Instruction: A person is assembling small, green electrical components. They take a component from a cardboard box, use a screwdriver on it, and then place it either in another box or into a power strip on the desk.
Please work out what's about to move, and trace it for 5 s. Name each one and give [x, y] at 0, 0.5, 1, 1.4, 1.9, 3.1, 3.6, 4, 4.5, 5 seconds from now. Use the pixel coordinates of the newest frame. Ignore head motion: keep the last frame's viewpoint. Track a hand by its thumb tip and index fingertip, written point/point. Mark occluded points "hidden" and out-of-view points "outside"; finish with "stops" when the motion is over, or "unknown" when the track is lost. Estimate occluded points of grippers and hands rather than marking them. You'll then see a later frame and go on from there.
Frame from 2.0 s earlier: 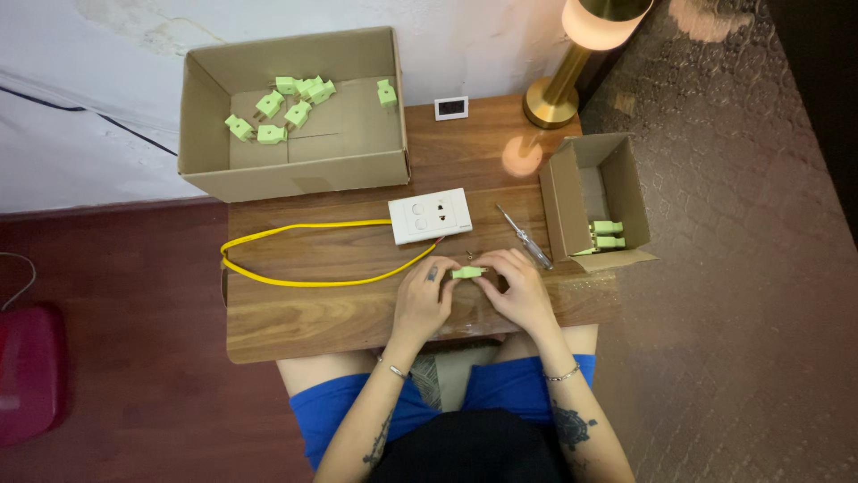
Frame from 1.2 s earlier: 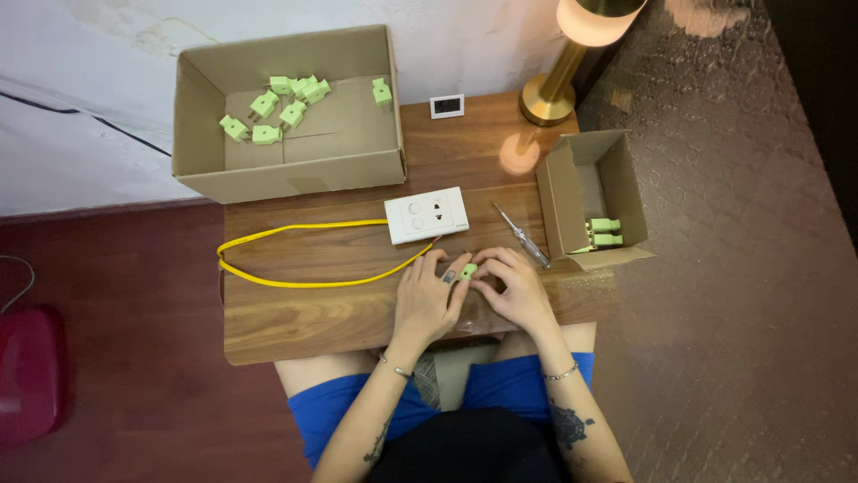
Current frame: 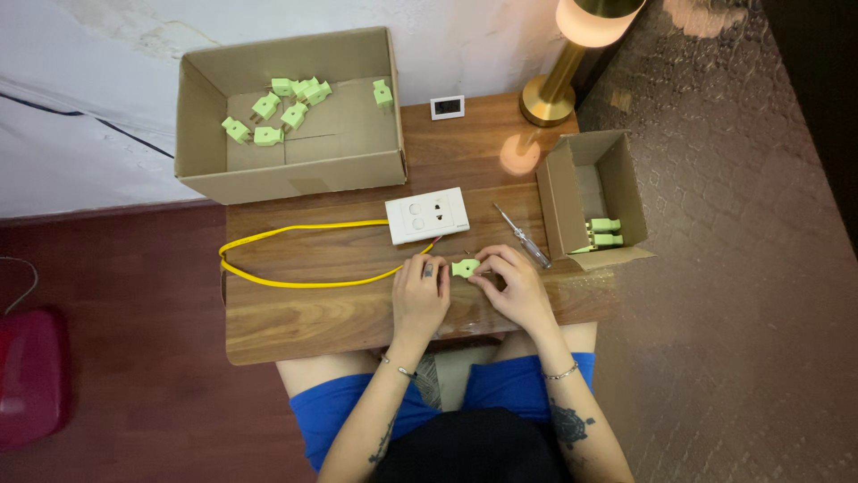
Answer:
green electrical plug: [465, 268] [465, 268] [465, 268] [467, 267] [467, 265] [470, 269] [472, 273] [451, 252] [450, 250] [457, 254]
left hand: [441, 267]/[439, 265] [438, 271]/[439, 260] [438, 272]/[438, 268] [455, 275]/[452, 272] [462, 275]/[461, 266] [459, 281]/[465, 264] [456, 282]/[464, 270] [448, 262]/[445, 252] stops
right hand: [469, 277]/[473, 274] [467, 276]/[473, 274] [468, 276]/[474, 273] [469, 276]/[473, 272] [470, 275]/[473, 270] [471, 278]/[474, 266] [469, 278]/[478, 256] [476, 262]/[474, 254] [468, 255]/[469, 253] [461, 261]/[463, 260]

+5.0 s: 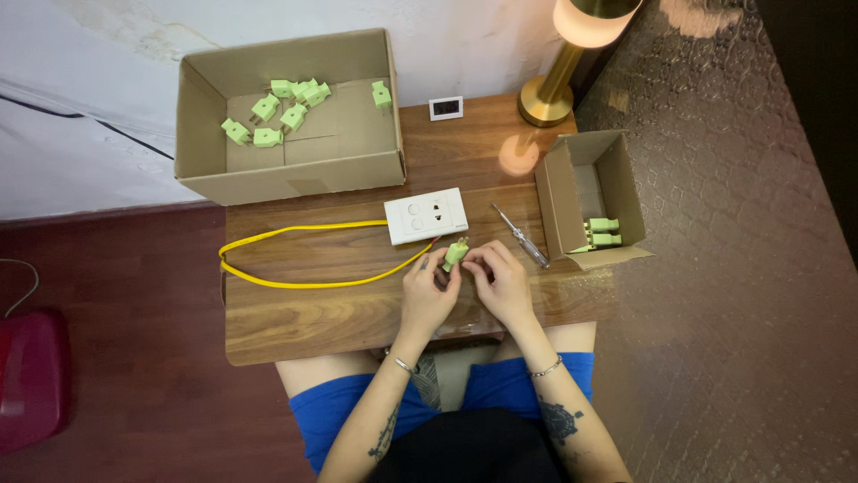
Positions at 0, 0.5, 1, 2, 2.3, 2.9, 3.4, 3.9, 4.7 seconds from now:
clear-handled screwdriver: [523, 237] [523, 237] [523, 237] [515, 244] [513, 250] [495, 276] stops
right hand: [460, 260]/[462, 260] [460, 261]/[463, 263] [460, 259]/[471, 258] [511, 264]/[522, 249] [516, 265]/[518, 252] [507, 294]/[501, 282] [501, 292]/[494, 285] [498, 292]/[493, 286] [494, 282]/[495, 273]

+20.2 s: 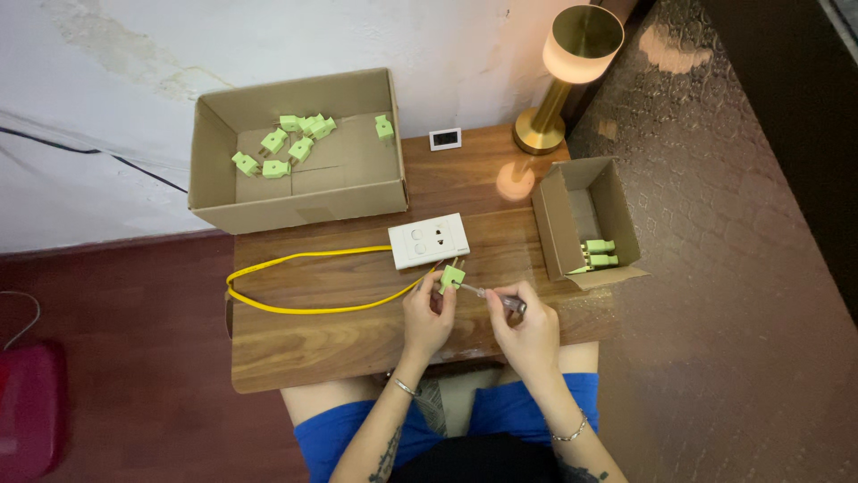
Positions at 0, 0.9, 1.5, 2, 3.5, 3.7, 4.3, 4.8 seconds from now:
green electrical plug: [452, 278] [452, 286] [505, 268] hidden hidden hidden hidden hidden
clear-handled screwdriver: [489, 295] [497, 262] [495, 254] [492, 248] [496, 257] [516, 283] [498, 259] [497, 258]
left hand: [447, 287]/[447, 277] [445, 289]/[448, 285] [497, 277]/[495, 260] [598, 197]/[609, 197] [595, 219]/[602, 223] [600, 209]/[591, 211] [369, 113]/[369, 116] [358, 126]/[362, 122]
right hand: [485, 294]/[492, 295] [493, 270]/[503, 279] [496, 274]/[506, 265] [508, 268]/[523, 251] [511, 277]/[515, 260] [507, 277]/[508, 261] [505, 265]/[507, 267] [504, 266]/[506, 267]

